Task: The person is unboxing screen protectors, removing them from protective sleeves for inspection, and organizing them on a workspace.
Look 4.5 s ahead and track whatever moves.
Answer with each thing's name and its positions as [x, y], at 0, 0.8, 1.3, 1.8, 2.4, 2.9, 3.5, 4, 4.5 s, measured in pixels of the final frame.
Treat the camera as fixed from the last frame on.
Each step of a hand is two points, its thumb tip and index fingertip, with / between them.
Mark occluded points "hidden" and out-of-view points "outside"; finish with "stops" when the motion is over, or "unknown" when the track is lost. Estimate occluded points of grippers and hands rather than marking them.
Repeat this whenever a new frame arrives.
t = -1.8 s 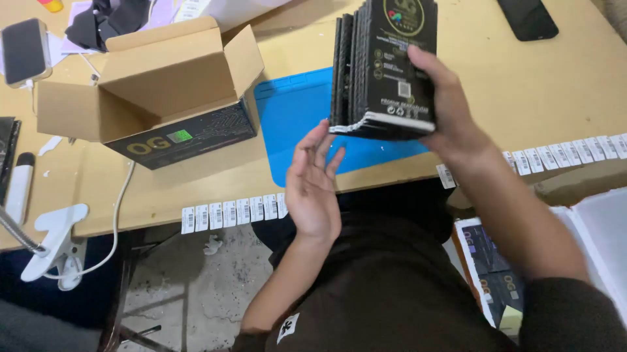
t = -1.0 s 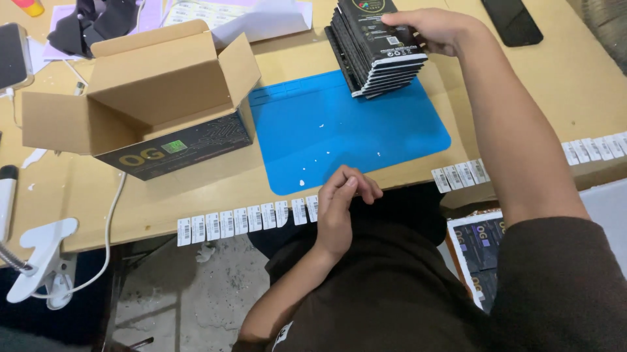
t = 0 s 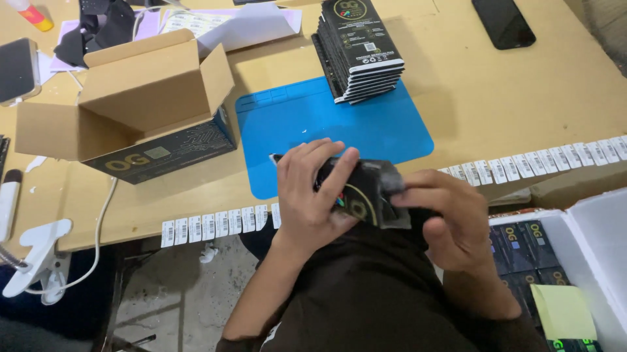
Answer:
black OG sleeve: [343, 188] [258, 118] [247, 129] [259, 114] stops
phone screen with orange flex cable: hidden [479, 128] [403, 168] [397, 179] [354, 148] [362, 133] [354, 137] [436, 96] [402, 105]
left hand: [380, 191]/[358, 149] [332, 124]/[268, 103] [307, 152]/[280, 139] [309, 165]/[300, 154] [342, 185]/[355, 182] [371, 199]/[379, 203] [364, 209]/[363, 196] [381, 218]/[383, 184] [404, 281]/[411, 266]
right hand: [438, 232]/[394, 201] [550, 135]/[553, 183] [470, 148]/[484, 188] [458, 156]/[466, 191] [369, 195]/[369, 198] [377, 164]/[368, 164] [363, 174]/[360, 169] [433, 133]/[426, 126] [403, 147]/[399, 135]

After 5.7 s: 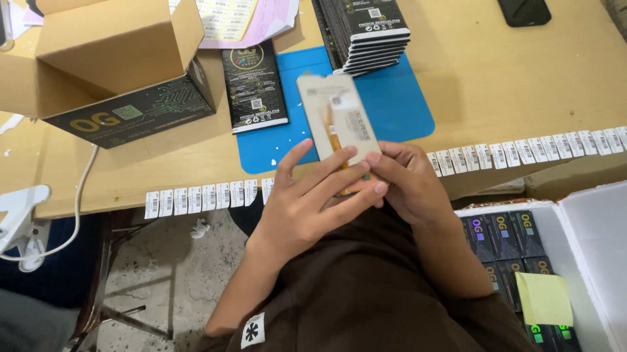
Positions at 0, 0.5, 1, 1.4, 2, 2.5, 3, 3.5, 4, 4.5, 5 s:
phone screen with orange flex cable: [340, 132] [333, 172] [333, 172] [361, 141] [357, 121] [356, 111] [376, 125] [370, 129] [363, 133] [390, 185] [379, 189]
left hand: [366, 184]/[383, 186] [355, 193]/[355, 199] [357, 197]/[359, 195] [346, 180]/[348, 183] [317, 156]/[308, 128] [339, 173]/[300, 169] [338, 189]/[301, 197] [324, 192]/[277, 188] [329, 194]/[287, 195] [350, 205]/[344, 209] [326, 168]/[355, 158]
right hand: [369, 156]/[357, 167] [369, 173]/[357, 199] [370, 174]/[360, 202] [374, 203]/[356, 162] [431, 115]/[435, 110] [374, 226]/[376, 235] [474, 175]/[479, 173] [461, 180]/[466, 171] [449, 169]/[458, 161] [459, 154]/[463, 166] [459, 139]/[460, 152]

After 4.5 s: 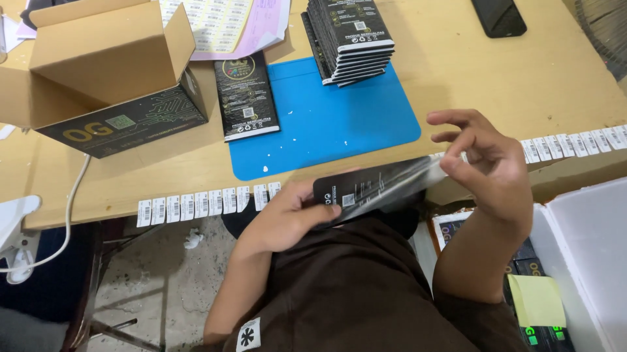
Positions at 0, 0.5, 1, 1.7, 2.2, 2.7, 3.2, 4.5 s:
phone screen with orange flex cable: [377, 188] [367, 192] [362, 189] [367, 178] [346, 149] [346, 132] [333, 107] [346, 120]
left hand: [339, 208]/[334, 212] [315, 173]/[343, 163] [306, 165]/[337, 165] [317, 177]/[342, 167] [302, 165]/[320, 151] [304, 156]/[320, 129] [276, 154]/[299, 133] [291, 162]/[307, 138]
right hand: [441, 156]/[446, 168] [441, 142]/[443, 154] [439, 159]/[440, 168] [447, 155]/[446, 165] [451, 125]/[450, 136] [385, 259]/[346, 225] [355, 238]/[322, 196] [336, 209]/[346, 200]

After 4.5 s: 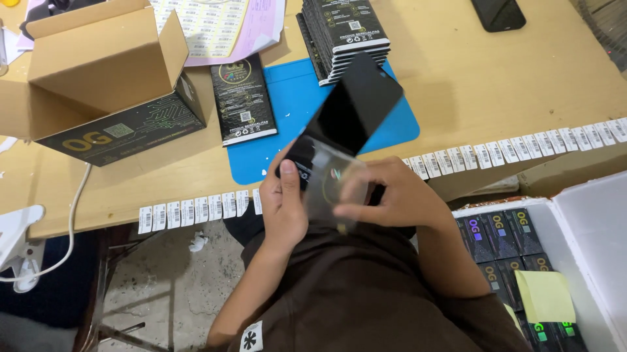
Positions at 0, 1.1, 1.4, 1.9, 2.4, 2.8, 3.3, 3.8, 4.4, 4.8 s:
phone screen with orange flex cable: [340, 122] [366, 142] [374, 165] [376, 184] [372, 189] [372, 195] [368, 200] [371, 160] [267, 158] [216, 157]
small white barcode sticker: hidden [273, 198] [273, 198] [273, 198] [273, 198] [273, 198] [273, 198] [273, 198] [306, 183] [329, 172]
left hand: [285, 166]/[302, 141] [316, 172]/[333, 152] [344, 185]/[344, 165] [357, 191]/[351, 208] [362, 192]/[354, 206] [343, 190]/[323, 214] [338, 185]/[320, 212] [326, 182]/[362, 151] [259, 189]/[296, 159] [232, 198]/[256, 164]
right hand: [332, 212]/[342, 202] [409, 136]/[437, 78] [397, 144]/[446, 80] [377, 178]/[401, 112] [373, 179]/[391, 116] [379, 187]/[391, 125] [370, 190]/[380, 127] [379, 166]/[431, 117] [310, 201]/[300, 187] [285, 186]/[290, 185]

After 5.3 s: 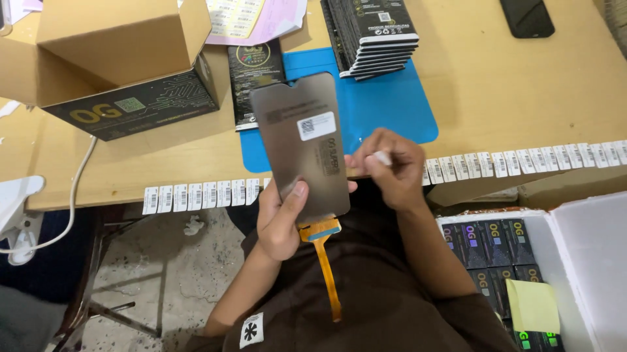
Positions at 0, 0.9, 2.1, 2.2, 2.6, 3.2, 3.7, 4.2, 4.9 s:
black OG sleeve: [255, 70] [255, 70] [255, 70] [263, 84] [285, 126] [316, 120] [391, 166] [408, 166] hidden
phone screen with orange flex cable: [302, 149] [373, 169] [436, 155] [435, 156] [438, 154] [471, 116] [542, 116] [436, 124] hidden
small white barcode sticker: [383, 157] [388, 169] [443, 162] [442, 162] [446, 159] [490, 119] [550, 125] hidden hidden
left hand: [309, 184]/[339, 169] [360, 190]/[372, 201] [302, 114]/[252, 81] [300, 117]/[242, 83] [292, 175]/[257, 125] [323, 151]/[279, 86] [355, 174]/[346, 127] [365, 177]/[352, 130] [138, 129]/[152, 115]
right hand: [363, 155]/[383, 171] [377, 164]/[402, 144] [451, 169]/[477, 127] [450, 171]/[476, 130] [455, 166]/[486, 126] [492, 128]/[576, 86] [551, 130]/outside [435, 154]/[485, 111] [446, 174]/[464, 148]

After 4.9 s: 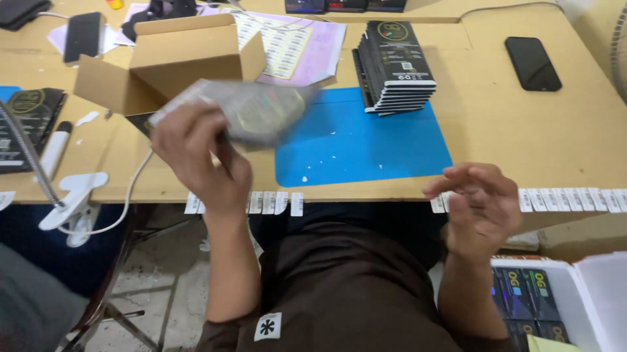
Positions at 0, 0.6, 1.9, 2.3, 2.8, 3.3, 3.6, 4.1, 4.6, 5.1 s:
open OG cardboard box: [176, 73] [176, 73] [256, 116] [234, 111] [239, 105] stops
black OG sleeve: [235, 113] [170, 84] hidden hidden hidden hidden hidden hidden hidden hidden
black OG sleeve: hidden hidden [404, 50] [409, 67] [378, 153] [358, 157] [403, 176] [391, 189] [338, 146] [324, 147]
phone screen with printed film: hidden hidden hidden hidden hidden hidden hidden hidden [507, 144] [430, 156]
left hand: [213, 130]/[223, 122] [153, 113]/[161, 79] [305, 157]/[289, 147] [264, 137]/[275, 114] [392, 214]/[351, 124] [401, 209]/[330, 126] [415, 211]/[392, 148] [417, 192]/[451, 189] [368, 176]/[341, 143] [352, 179]/[371, 148]
right hand: [456, 195]/[472, 172] [462, 201]/[462, 200] [403, 125]/[413, 73] [407, 106]/[401, 62] [412, 188]/[396, 171] [379, 254]/[372, 205] [435, 236]/[440, 182] [445, 210]/[438, 205] [581, 158]/[550, 172] [506, 160]/[483, 163]

